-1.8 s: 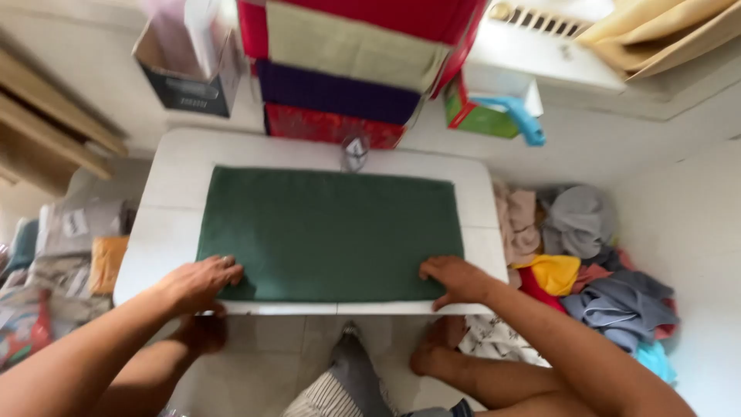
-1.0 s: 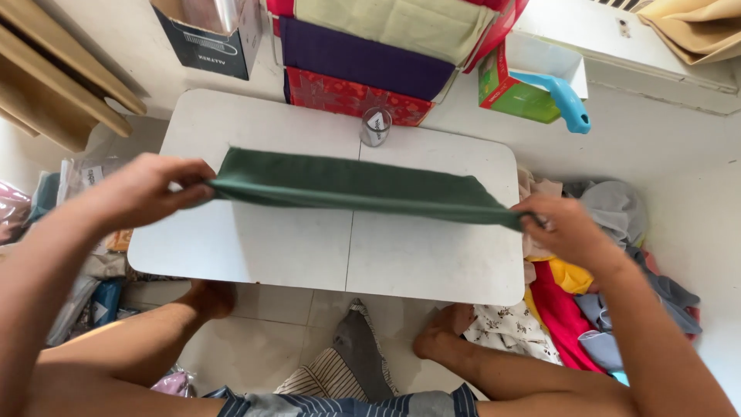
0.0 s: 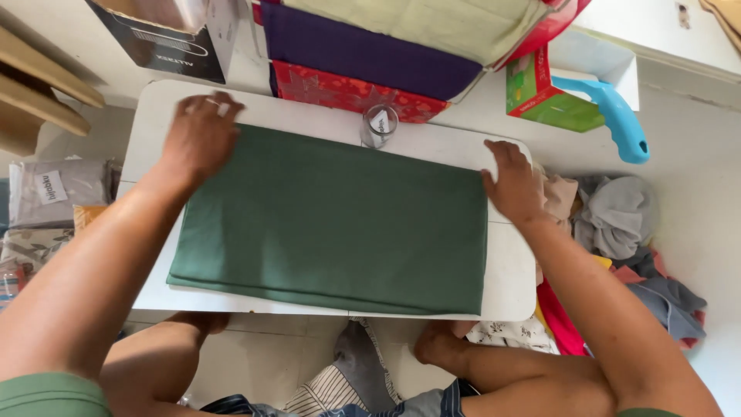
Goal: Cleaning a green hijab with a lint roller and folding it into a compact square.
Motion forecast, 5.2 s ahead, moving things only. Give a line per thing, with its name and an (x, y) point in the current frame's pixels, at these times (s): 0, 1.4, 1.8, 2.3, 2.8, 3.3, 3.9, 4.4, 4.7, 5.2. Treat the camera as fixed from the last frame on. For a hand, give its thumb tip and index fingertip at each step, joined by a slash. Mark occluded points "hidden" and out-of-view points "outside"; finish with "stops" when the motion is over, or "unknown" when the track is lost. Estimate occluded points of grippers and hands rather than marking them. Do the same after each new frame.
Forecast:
dark green hijab: (338, 222) (344, 249) (327, 247) stops
blue lint roller: (607, 108) (607, 108) (607, 108) (605, 81) (438, 194) (264, 175) (449, 187) (502, 180) (468, 199) (468, 201)
left hand: (236, 131)/(240, 106) (294, 201)/(274, 155) (278, 198)/(260, 147) (298, 175)/(303, 148) (257, 222)/(285, 171) (215, 244)/(211, 160) (218, 240)/(216, 154) (216, 236)/(212, 150) (217, 242)/(226, 157) (218, 242)/(226, 155)
right hand: (485, 175)/(486, 144) (436, 213)/(463, 182) (439, 216)/(453, 185) (601, 122)/(615, 75) (472, 197)/(456, 182) (300, 173)/(278, 164) (486, 189)/(456, 175) (534, 199)/(530, 174) (491, 213)/(491, 191) (493, 213)/(493, 200)

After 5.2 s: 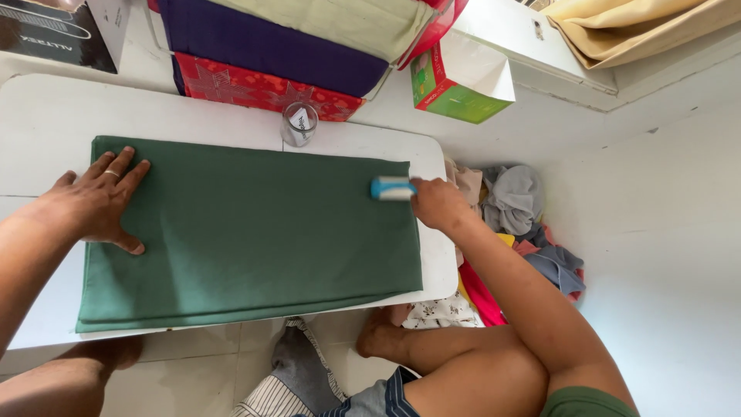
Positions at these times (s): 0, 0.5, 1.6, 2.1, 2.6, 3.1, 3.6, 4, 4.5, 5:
blue lint roller: (396, 189) (410, 251) (401, 248) (365, 248) (411, 243) (322, 257) (169, 276) (107, 286) (301, 219) (133, 234)
left hand: (137, 260)/(140, 163) (141, 257)/(134, 161) (132, 262)/(141, 170) (120, 275)/(148, 175) (106, 270)/(140, 171) (110, 213)/(140, 176) (99, 212)/(129, 180) (99, 219)/(124, 186) (106, 214)/(128, 186) (112, 185)/(124, 176)
right hand: (418, 197)/(417, 186) (428, 252)/(424, 243) (423, 252)/(416, 240) (393, 256)/(383, 237) (451, 253)/(420, 239) (359, 264)/(335, 252) (213, 277)/(184, 269) (160, 287)/(127, 275) (329, 219)/(315, 211) (182, 228)/(146, 221)

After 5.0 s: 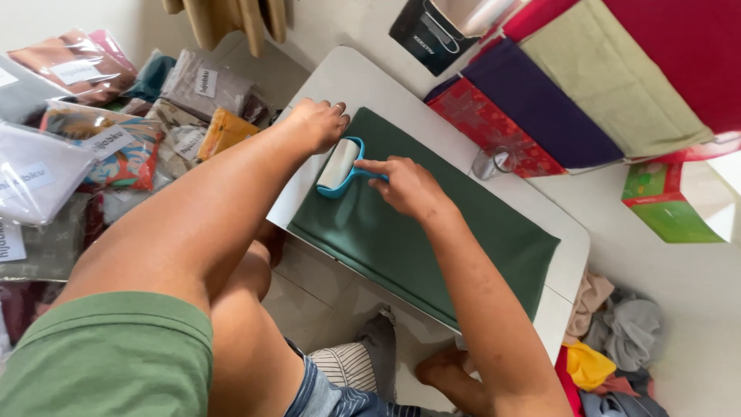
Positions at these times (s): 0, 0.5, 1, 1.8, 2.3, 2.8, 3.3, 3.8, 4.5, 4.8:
blue lint roller: (347, 168) (504, 259) (481, 209) (437, 164) (559, 267) (547, 229) (544, 243) (518, 323) (511, 336) (525, 296)
left hand: (332, 123)/(338, 121) (320, 139)/(347, 137) (326, 133)/(342, 126) (328, 157)/(360, 132) (333, 139)/(348, 130) (332, 167)/(370, 125) (332, 165)/(367, 122) (334, 166)/(366, 123) (303, 188)/(363, 138) (306, 181)/(363, 136)
right hand: (374, 183)/(355, 163) (534, 282)/(523, 263) (509, 225)/(496, 207) (465, 185)/(451, 162) (581, 291)/(576, 271) (550, 254)/(562, 237) (553, 263)/(560, 253) (537, 331)/(535, 323) (532, 341)/(526, 332) (555, 317)/(539, 295)

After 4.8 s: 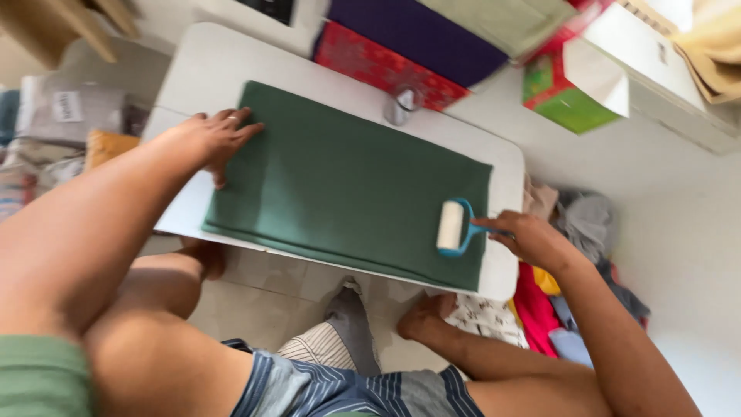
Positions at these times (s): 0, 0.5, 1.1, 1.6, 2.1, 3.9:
blue lint roller: (461, 228) (281, 189) (351, 210) (388, 226) (233, 212) (271, 70)
left hand: (219, 188)/(261, 122) (202, 141)/(228, 109) (214, 146)/(244, 135) (213, 143)/(240, 132) (229, 127)/(254, 119) (351, 76)/(315, 81)
right hand: (492, 238)/(473, 223) (314, 196)/(290, 182) (386, 228)/(366, 209) (419, 238)/(399, 225) (272, 230)/(246, 209) (302, 114)/(285, 101)

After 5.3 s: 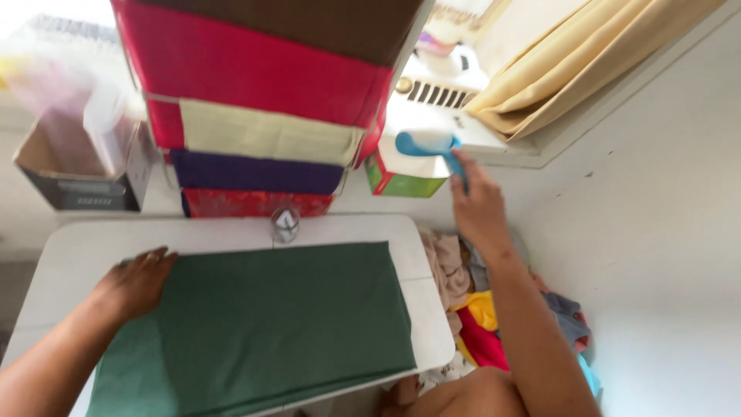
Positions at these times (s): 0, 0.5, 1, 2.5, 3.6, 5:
dark green hijab: (261, 327) (261, 327) (272, 321) (284, 339) (271, 310) (271, 310)
blue lint roller: (434, 148) (422, 182) (422, 182) (422, 182) (422, 182) (382, 268)
left hand: (154, 280)/(171, 254) (164, 279)/(181, 256) (158, 281)/(169, 262) (190, 392)/(201, 344) (198, 325)/(198, 302) (227, 325)/(207, 300)
right hand: (457, 178)/(454, 147) (361, 201)/(382, 181) (372, 261)/(366, 240) (388, 336)/(374, 304) (410, 184)/(442, 149) (387, 294)/(388, 273)

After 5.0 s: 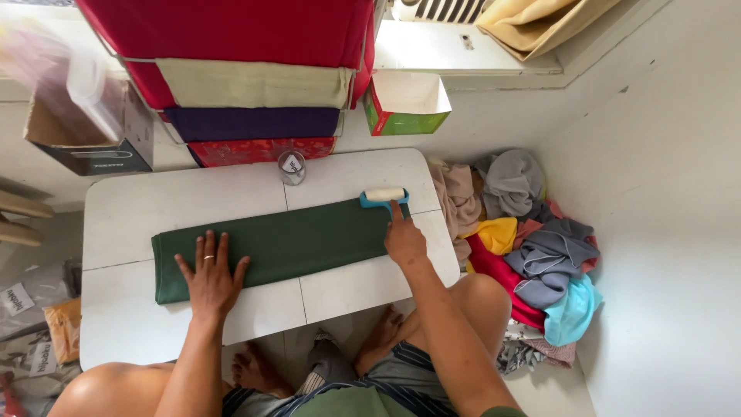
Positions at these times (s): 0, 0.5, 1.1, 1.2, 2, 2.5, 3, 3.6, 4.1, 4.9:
blue lint roller: (386, 202) (392, 221) (394, 220) (391, 201) (389, 199) (382, 220) (265, 242) (185, 252) (169, 257) (180, 293)
left hand: (246, 259)/(225, 237) (233, 267)/(213, 241) (223, 274)/(201, 247) (223, 275)/(200, 248) (215, 285)/(198, 254) (200, 286)/(193, 258) (183, 275)/(171, 255) (143, 270)/(141, 248) (132, 274)/(129, 248) (143, 284)/(122, 243)
right hand: (394, 224)/(394, 204) (404, 252)/(407, 235) (402, 225)/(404, 209) (400, 218)/(402, 202) (402, 220)/(401, 201) (416, 215)/(394, 207) (296, 235)/(275, 231) (214, 245)/(192, 239) (200, 247)/(177, 243) (214, 289)/(190, 283)

